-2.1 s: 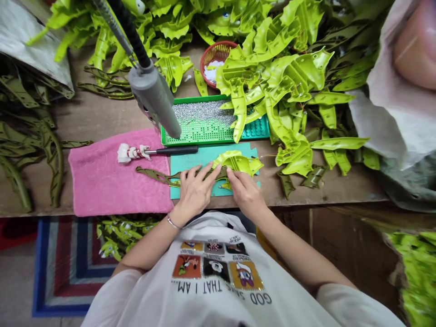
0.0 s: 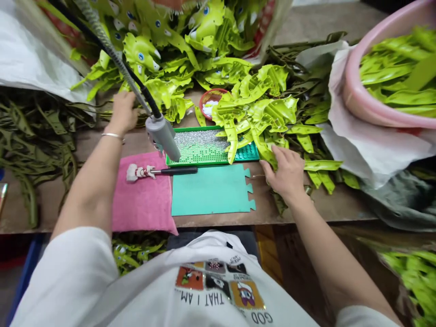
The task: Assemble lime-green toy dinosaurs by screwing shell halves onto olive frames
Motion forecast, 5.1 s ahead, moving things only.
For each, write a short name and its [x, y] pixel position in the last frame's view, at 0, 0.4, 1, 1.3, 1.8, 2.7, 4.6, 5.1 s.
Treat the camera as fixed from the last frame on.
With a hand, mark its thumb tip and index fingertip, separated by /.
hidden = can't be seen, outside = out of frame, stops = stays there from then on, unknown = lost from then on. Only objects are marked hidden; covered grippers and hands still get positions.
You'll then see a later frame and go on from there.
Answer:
lime-green dinosaur shell half: [276, 154] [279, 157] [222, 189] [225, 188] [231, 187] [230, 185] hidden hidden
long olive dinosaur frame: [68, 168] [68, 168] [61, 171] [98, 160] [182, 198] [183, 195] hidden hidden
lime-green dinosaur shell half: [274, 114] [274, 114] [274, 114] [274, 114] [274, 114] [274, 114] [300, 142] [233, 186]
left hand: [144, 105]/[136, 95] [120, 112]/[111, 102] [75, 150]/[70, 150] [119, 185]/[94, 163] [201, 202]/[209, 188] [201, 200]/[211, 188] unknown
right hand: [264, 161]/[270, 147] [271, 162]/[270, 150] [224, 201]/[215, 187] [223, 205]/[226, 205] [227, 204]/[225, 199] [227, 196]/[222, 189] [281, 158]/[271, 151] [219, 202]/[202, 192]

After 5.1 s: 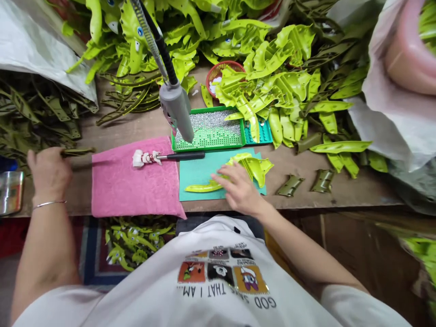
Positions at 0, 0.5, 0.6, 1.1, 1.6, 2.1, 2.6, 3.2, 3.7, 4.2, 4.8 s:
lime-green dinosaur shell half: [244, 171] [234, 173] [238, 171] [244, 166] [248, 164] [242, 171] [125, 81] hidden hidden hidden hidden
long olive dinosaur frame: [54, 152] [92, 174] [142, 178] [196, 182] [198, 181] [196, 183] [110, 111] hidden hidden hidden hidden
lime-green dinosaur shell half: [283, 91] [283, 91] [283, 91] [283, 91] [283, 91] [283, 91] [280, 76] [320, 31] [244, 172] [244, 174] [249, 168]
long olive dinosaur frame: hidden [74, 185] [91, 165] [91, 165] [91, 165] [91, 165] [91, 165] [91, 165] [93, 174] [96, 190] [197, 182]
left hand: [75, 157]/[84, 147] [49, 171]/[42, 169] [131, 175]/[117, 177] [216, 190]/[216, 171] [222, 186]/[221, 170] [218, 189]/[222, 173] [131, 123]/[103, 107] [116, 79]/[118, 87] unknown
right hand: [228, 187]/[210, 177] [253, 170]/[249, 158] [242, 175]/[239, 157] [240, 168]/[235, 167] [245, 179]/[239, 171] [253, 169]/[248, 161] [261, 76]/[261, 63] [294, 81]/[284, 61] [207, 191]/[192, 175] [239, 177]/[230, 166] [242, 171]/[240, 167]

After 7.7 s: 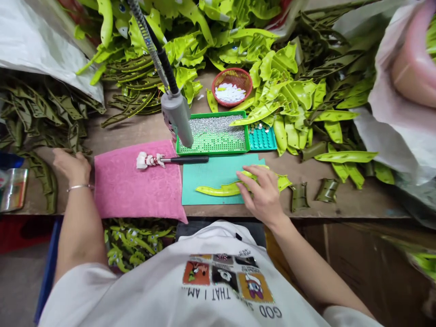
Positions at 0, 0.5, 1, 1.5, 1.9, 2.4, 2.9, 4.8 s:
lime-green dinosaur shell half: [253, 182] [249, 183] [256, 180] [265, 178] [265, 176] [264, 175] [206, 183] hidden
long olive dinosaur frame: [70, 150] [125, 189] [216, 187] [213, 183] [212, 181] [210, 180] [150, 190] hidden
lime-green dinosaur shell half: [283, 100] [283, 100] [283, 100] [283, 100] [283, 100] [283, 100] [283, 100] [237, 184]
left hand: [88, 155]/[68, 150] [96, 228]/[82, 233] [185, 184]/[185, 177] [220, 192]/[230, 179] [220, 189]/[231, 179] [228, 193]/[237, 178] [167, 192]/[175, 185] [64, 135]/[29, 133]
right hand: [240, 184]/[235, 174] [266, 175]/[263, 167] [259, 182]/[252, 173] [267, 187]/[262, 178] [259, 188]/[255, 180] [256, 190]/[250, 180] [287, 137]/[287, 117] [249, 196]/[239, 183]

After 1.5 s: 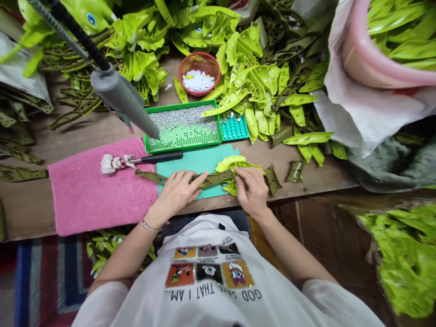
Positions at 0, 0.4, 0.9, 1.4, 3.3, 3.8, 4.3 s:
lime-green dinosaur shell half: [236, 169] [237, 167] [237, 165] [181, 181] hidden hidden hidden
long olive dinosaur frame: [187, 181] [186, 179] [186, 178] [114, 199] hidden hidden hidden
lime-green dinosaur shell half: [251, 87] [251, 87] [251, 87] [251, 87] [211, 179] [216, 175] [214, 180]
long olive dinosaur frame: hidden hidden hidden hidden outside [175, 187] [176, 184]
left hand: [197, 188]/[206, 174] [197, 185]/[206, 173] [205, 188]/[213, 171] [139, 197]/[142, 190] outside [171, 201]/[170, 184] [174, 199]/[169, 182]
right hand: [240, 178]/[234, 169] [233, 179]/[227, 172] [231, 181]/[224, 172] [254, 125]/[252, 105] [223, 189]/[211, 177] [200, 199]/[207, 189] [218, 198]/[214, 200]

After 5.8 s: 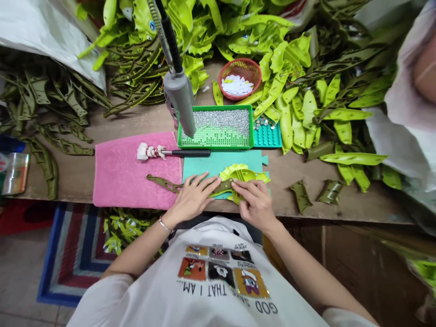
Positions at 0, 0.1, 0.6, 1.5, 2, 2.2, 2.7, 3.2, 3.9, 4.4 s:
lime-green dinosaur shell half: [242, 178] [242, 178] [108, 137] hidden hidden hidden hidden hidden hidden hidden
long olive dinosaur frame: [191, 188] [191, 188] [73, 152] hidden hidden hidden hidden hidden hidden hidden
lime-green dinosaur shell half: hidden hidden hidden [312, 38] [240, 173] [243, 171] [242, 171] [241, 171] [248, 170] [254, 165]
long olive dinosaur frame: hidden hidden hidden hidden hidden hidden [187, 171] [173, 178] [167, 175] [200, 174]
left hand: [214, 197]/[222, 181] [212, 197]/[220, 182] [92, 159]/[90, 138] [123, 92]/[110, 71] unknown
right hand: [243, 197]/[229, 185] [245, 198]/[230, 185] [282, 148]/[273, 135] [288, 81]/[283, 62] [208, 199]/[193, 189] [227, 196]/[211, 181] [232, 186]/[227, 179] [243, 183]/[242, 181] [254, 182]/[259, 171] [254, 183]/[251, 170]

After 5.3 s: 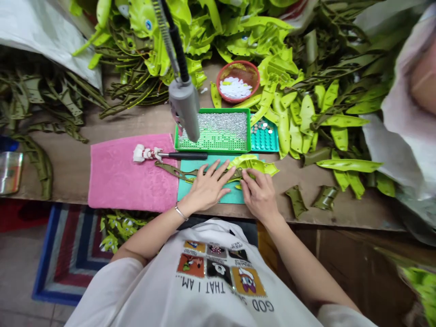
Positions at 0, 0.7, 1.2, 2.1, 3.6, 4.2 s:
lime-green dinosaur shell half: [250, 168] [109, 40] [155, 24] [125, 139] stops
long olive dinosaur frame: [199, 176] [67, 60] [129, 36] [97, 108] stops
lime-green dinosaur shell half: hidden hidden hidden [258, 184] [249, 179] [248, 181]
long olive dinosaur frame: [40, 163] [40, 163] [40, 163] hidden hidden [166, 186]
long olive dinosaur frame: [58, 128] hidden hidden hidden hidden [30, 176]
left hand: [228, 187]/[234, 169] [101, 93]/[74, 46] [137, 41]/outside unknown
right hand: [242, 182]/[238, 170] [262, 175]/[263, 161] [267, 117]/[255, 109] [219, 194]/[200, 181] [245, 187]/[236, 184] [219, 197]/[215, 190]

